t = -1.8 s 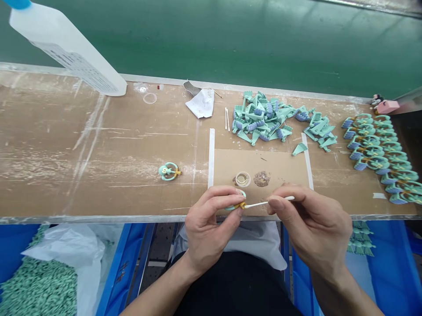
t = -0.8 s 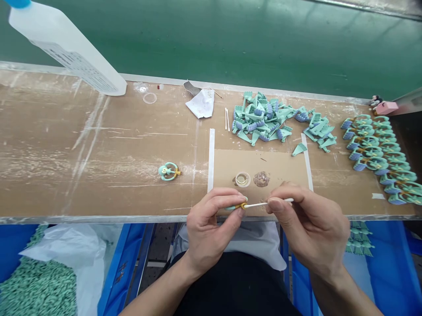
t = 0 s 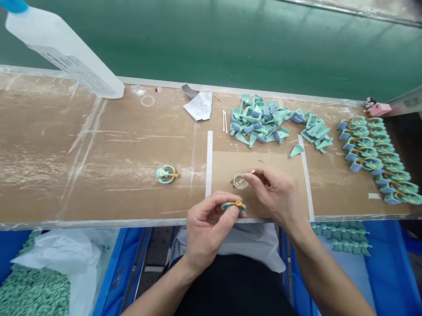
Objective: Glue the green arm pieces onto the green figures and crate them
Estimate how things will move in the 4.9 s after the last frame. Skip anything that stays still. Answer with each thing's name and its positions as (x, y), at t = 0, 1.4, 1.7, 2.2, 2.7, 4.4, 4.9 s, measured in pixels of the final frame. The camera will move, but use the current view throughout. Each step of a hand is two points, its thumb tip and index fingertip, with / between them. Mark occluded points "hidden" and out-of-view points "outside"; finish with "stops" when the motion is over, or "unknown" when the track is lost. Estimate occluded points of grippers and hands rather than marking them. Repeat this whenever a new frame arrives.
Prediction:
green ring figure with yellow stem: (233, 205) (237, 207) (240, 211) (244, 219) (235, 214) (382, 177) (370, 167)
green angled arm piece: (297, 151) (262, 219) (262, 223) (259, 230) (252, 226) (368, 176) (357, 169)
left hand: (237, 207)/(242, 207) (245, 206)/(249, 204) (246, 211)/(252, 207) (243, 216)/(256, 217) (242, 217)/(248, 212) (246, 214)/(257, 194) (246, 229)/(257, 199)
right hand: (251, 172)/(252, 179) (256, 210)/(252, 218) (256, 206)/(256, 218) (257, 211)/(259, 226) (250, 214)/(253, 225) (383, 179)/(377, 181) (380, 165)/(379, 168)

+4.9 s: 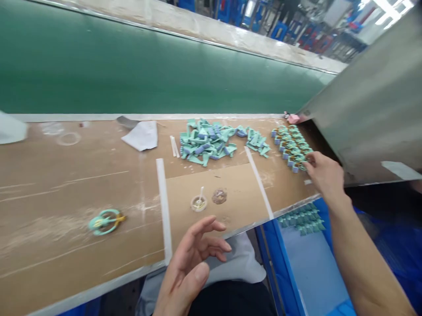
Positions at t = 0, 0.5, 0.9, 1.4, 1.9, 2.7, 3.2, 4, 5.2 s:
green ring figure with yellow stem: (105, 222) (113, 224) (133, 227) (163, 228) (164, 230) (176, 234) (184, 235) (189, 234) (191, 235)
white cotton swab: (201, 195) (201, 195) (203, 202) (207, 201) (208, 210) (216, 212) (209, 220) (207, 223) (206, 225)
left hand: (205, 258)/(216, 220) (99, 224)/(100, 217) (136, 233)/(127, 228) (174, 232)/(171, 216) (167, 228)/(177, 224) (187, 231)/(188, 227) (195, 232)/(196, 228) (197, 233)/(201, 229) (198, 232)/(202, 231)
right hand: (309, 160)/(310, 162) (244, 190)/(247, 187) (198, 203)/(201, 209) (204, 202)/(202, 209) (210, 209)/(208, 216) (218, 211)/(217, 216) (213, 216)/(211, 224) (213, 217)/(210, 229) (214, 219)/(211, 233)

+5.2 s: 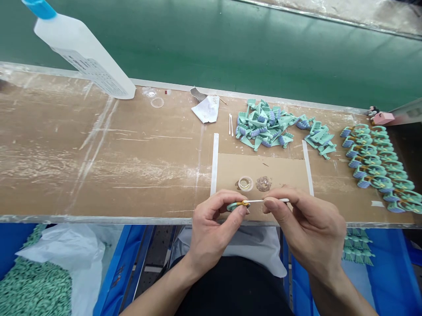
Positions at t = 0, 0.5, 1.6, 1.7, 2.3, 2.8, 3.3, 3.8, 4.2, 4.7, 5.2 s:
white cotton swab: (267, 201) (268, 204) (286, 199) (281, 203) (271, 207) (286, 194) (251, 184) (251, 177) stops
green angled arm piece: hidden hidden hidden hidden hidden hidden hidden hidden (293, 154) (299, 151) (299, 174)
right hand: (267, 198)/(265, 210) (268, 203)/(268, 213) (288, 194)/(288, 204) (282, 198)/(284, 210) (270, 204)/(272, 216) (290, 190)/(286, 200) (253, 181)/(254, 187) (281, 146)/(276, 134) (288, 159)/(286, 149) (297, 156)/(295, 149) (303, 178)/(294, 172)

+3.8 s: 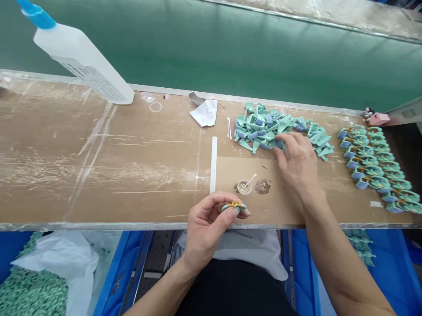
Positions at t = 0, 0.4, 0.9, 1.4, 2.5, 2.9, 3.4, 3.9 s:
green ring figure with yellow stem: (233, 207) (236, 208) (239, 210) (241, 209) (240, 212) (241, 215) (250, 212) (245, 212)
green angled arm piece: hidden (291, 156) (296, 153) (297, 176) (258, 224) (260, 227) (261, 234) (255, 234)
left hand: (238, 209)/(240, 207) (239, 209)/(241, 208) (241, 212)/(243, 211) (245, 210)/(245, 210) (248, 212)/(253, 208) (248, 216)/(255, 210) (244, 221)/(264, 219) (242, 222)/(258, 220)
right hand: (279, 148)/(273, 137) (286, 161)/(284, 152) (295, 159)/(292, 151) (302, 180)/(293, 174) (259, 216)/(257, 218) (260, 216)/(258, 223) (261, 218)/(264, 232) (255, 217)/(259, 232)

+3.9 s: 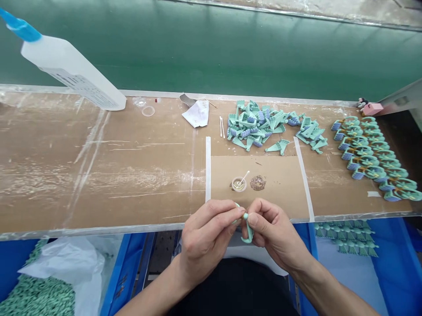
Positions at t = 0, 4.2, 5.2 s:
left hand: (236, 219)/(250, 216) (357, 259)/(335, 246) (317, 246)/(316, 236)
right hand: (247, 214)/(254, 228) (312, 237)/(316, 233) (324, 247)/(327, 244)

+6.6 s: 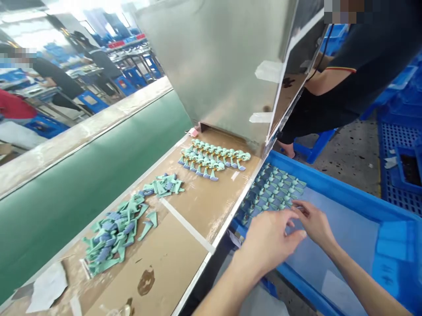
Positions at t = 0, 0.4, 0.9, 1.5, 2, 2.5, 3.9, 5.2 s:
bunch of assembled green figures: (201, 165) (201, 165) (198, 171) (208, 177) (328, 242) (324, 263) (347, 260) (347, 260)
left hand: (299, 231)/(294, 217) (183, 156)/(188, 150) (190, 171)/(196, 161) (201, 178)/(208, 175) (324, 245)/(317, 233) (312, 252)/(306, 242) (256, 217)/(259, 210) (271, 230)/(267, 221)
right hand: (291, 205)/(290, 204) (229, 174)/(225, 168) (210, 175)/(204, 169) (211, 179)/(209, 173) (324, 243)/(318, 234) (334, 261)/(324, 248) (277, 224)/(279, 219) (275, 220)/(277, 215)

